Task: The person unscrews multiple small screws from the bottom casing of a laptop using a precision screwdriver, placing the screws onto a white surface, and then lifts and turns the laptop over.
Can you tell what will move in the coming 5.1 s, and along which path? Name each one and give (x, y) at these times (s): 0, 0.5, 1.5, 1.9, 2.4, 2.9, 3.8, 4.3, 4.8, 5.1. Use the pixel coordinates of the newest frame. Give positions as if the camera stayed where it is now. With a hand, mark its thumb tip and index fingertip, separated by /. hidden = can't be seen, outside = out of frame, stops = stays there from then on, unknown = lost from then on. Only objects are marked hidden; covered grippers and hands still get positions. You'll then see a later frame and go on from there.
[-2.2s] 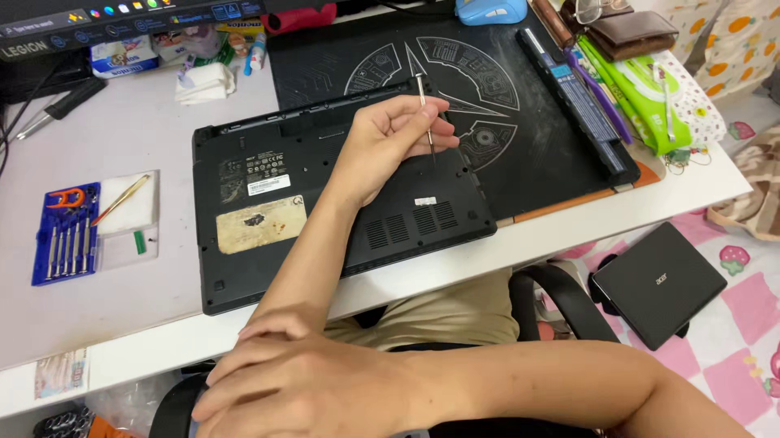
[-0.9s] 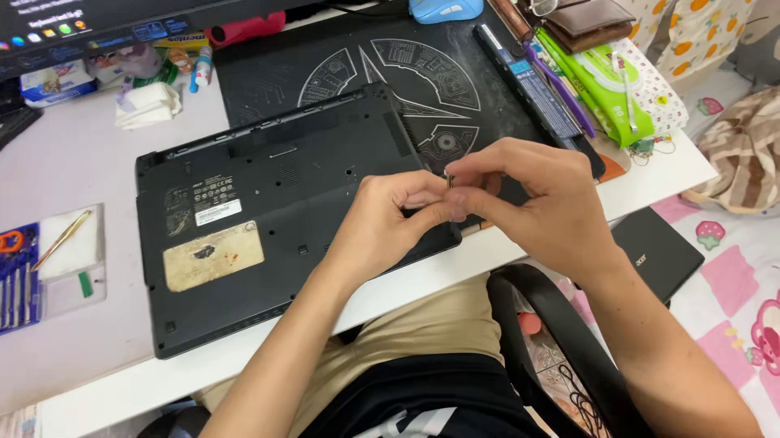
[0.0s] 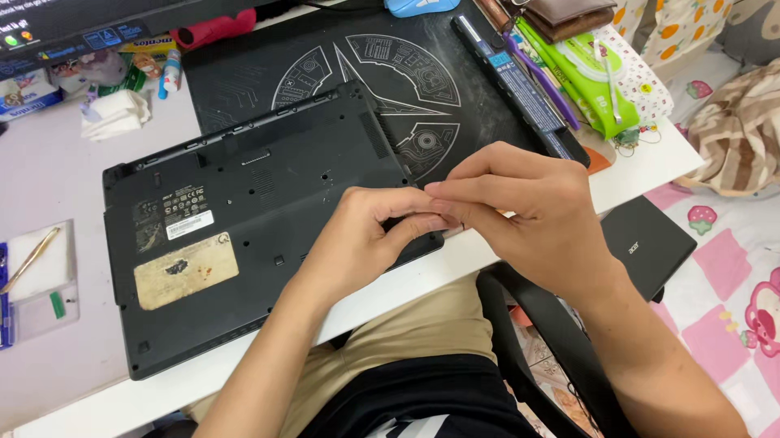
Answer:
black Acer laptop: (268, 225) (268, 225) (268, 225) (268, 225) (268, 225) (268, 225) (268, 225) (268, 225) (256, 220) (247, 216)
silver precision screwdriver: hidden hidden hidden hidden (441, 197) (458, 199) hidden hidden (419, 147) (403, 135)
left hand: (444, 218)/(458, 218) (455, 222)/(442, 221) (454, 215)/(415, 221) (466, 223)/(421, 220) (472, 237)/(431, 210) (364, 223)/(358, 188) (143, 213)/(142, 217) outside (97, 244)/(119, 261) (101, 226)/(125, 254)
right hand: (443, 194)/(431, 193) (458, 195)/(431, 195) (420, 208)/(440, 201) (429, 196)/(434, 194) (428, 202)/(446, 195) (456, 170)/(464, 166) unknown

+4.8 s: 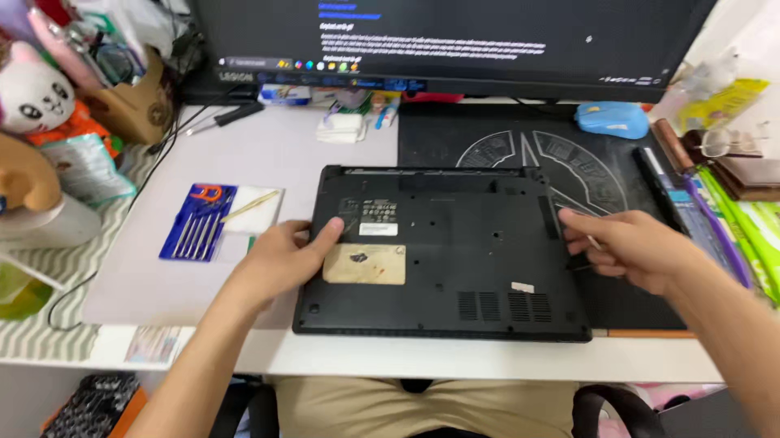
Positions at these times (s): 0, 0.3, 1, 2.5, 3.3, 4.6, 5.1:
black Acer laptop: (439, 249) (439, 244) (446, 254) (475, 131) (469, 234) (508, 215) (505, 194)
silver precision screwdriver: (591, 245) (585, 230) (601, 250) hidden hidden hidden hidden
left hand: (342, 221)/(324, 237) (355, 210)/(334, 234) (339, 230)/(327, 231) (359, 158)/(317, 127) (341, 230)/(354, 195) (301, 334)/(303, 321) (314, 322)/(311, 317)
right hand: (560, 214)/(563, 241) (548, 229)/(568, 248) (559, 245)/(547, 252) (571, 174)/(600, 129) (582, 217)/(592, 213) (586, 179)/(594, 164) unknown

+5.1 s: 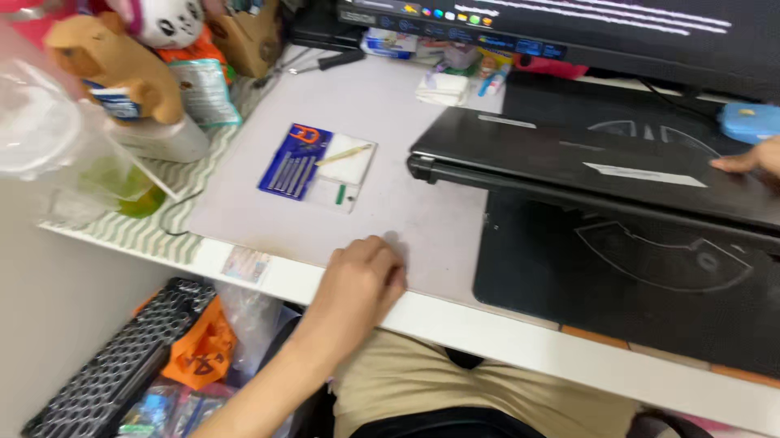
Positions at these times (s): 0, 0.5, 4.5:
black Acer laptop: (600, 187) (608, 157) hidden
tiny black screw: (486, 218) (486, 218) (503, 210)
left hand: (400, 273)/(397, 268) (405, 267)/(387, 283) (494, 221)/(499, 217)

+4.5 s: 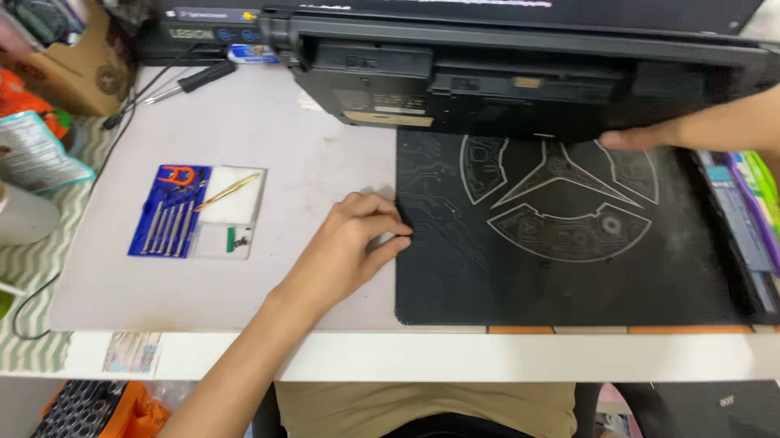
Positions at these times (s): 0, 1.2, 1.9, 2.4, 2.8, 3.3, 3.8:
black Acer laptop: hidden (488, 84) (506, 78) (470, 81) (471, 78) (508, 87) (521, 67)
left hand: (406, 243)/(410, 237) (301, 226)/(300, 221) (392, 188)/(397, 190) (447, 144)/(436, 156) (448, 135)/(438, 148) (355, 210)/(362, 205) (225, 213)/(220, 181)

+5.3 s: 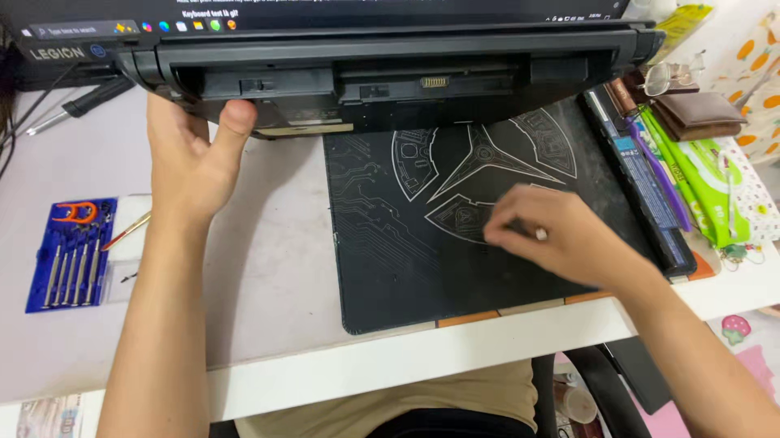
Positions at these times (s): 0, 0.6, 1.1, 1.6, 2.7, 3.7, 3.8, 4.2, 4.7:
black Acer laptop: (390, 83) (384, 76) (341, 95) (394, 68) (391, 65) (403, 61) (404, 61) (397, 94) (383, 193)
silver precision screwdriver: (526, 229) hidden hidden hidden hidden hidden hidden hidden (608, 210)
left hand: (248, 100)/(208, 38) (240, 100)/(200, 36) (238, 107)/(200, 42) (252, 83)/(202, 19) (244, 78)/(203, 10) (243, 76)/outside (244, 81)/outside (249, 123)/(208, 68) (146, 131)/(116, 74)
right hand: (489, 234)/(484, 230) (520, 254)/(480, 245) (332, 234)/(328, 243) (185, 268)/(168, 265) (430, 260)/(408, 277) (168, 278)/(164, 278) (243, 263)/(244, 261) (545, 144)/(586, 105) (565, 190)/(561, 162)

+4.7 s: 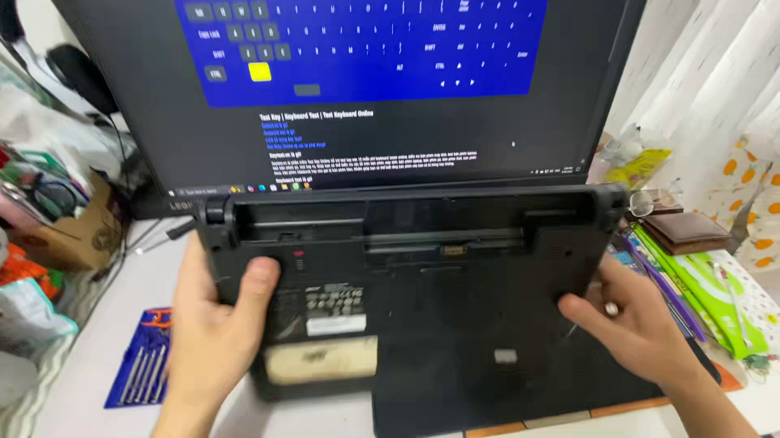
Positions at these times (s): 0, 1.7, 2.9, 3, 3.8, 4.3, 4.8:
black Acer laptop: (414, 298) (418, 354) (415, 360) (415, 362) (407, 371) (396, 370) (389, 368)
silver precision screwdriver: (603, 313) hidden (402, 387) hidden hidden hidden hidden
left hand: (267, 260)/(249, 224) (240, 338)/(281, 292) (246, 335)/(282, 293) (249, 335)/(283, 293) (254, 336)/(287, 294) stops
right hand: (564, 295)/(558, 271) (534, 301)/(511, 316) (442, 375)/(444, 399) (442, 366)/(436, 402) (424, 373)/(394, 395) (410, 405)/(405, 419) (424, 380)/(409, 406)

